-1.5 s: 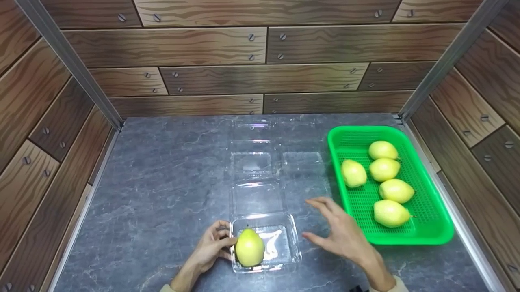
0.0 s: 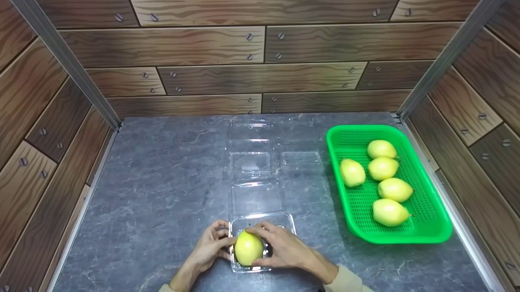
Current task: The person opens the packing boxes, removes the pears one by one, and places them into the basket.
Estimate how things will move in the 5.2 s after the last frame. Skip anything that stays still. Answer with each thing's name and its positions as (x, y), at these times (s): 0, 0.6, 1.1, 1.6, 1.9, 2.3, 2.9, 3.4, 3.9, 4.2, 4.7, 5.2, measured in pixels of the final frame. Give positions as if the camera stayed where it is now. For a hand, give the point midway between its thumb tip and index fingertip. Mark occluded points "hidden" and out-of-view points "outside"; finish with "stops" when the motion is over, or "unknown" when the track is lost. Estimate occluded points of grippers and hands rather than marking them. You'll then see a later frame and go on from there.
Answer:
yellow pear: (249, 248) (249, 249) (250, 249) (255, 245) (261, 241) (279, 228) (310, 211) (338, 200) (359, 195) (366, 194) (364, 200) (359, 202)
right hand: (256, 248) (251, 251) (252, 250) (258, 246) (263, 242) (281, 231) (311, 216) (339, 204) (360, 197) (366, 196) (364, 201) (360, 203)

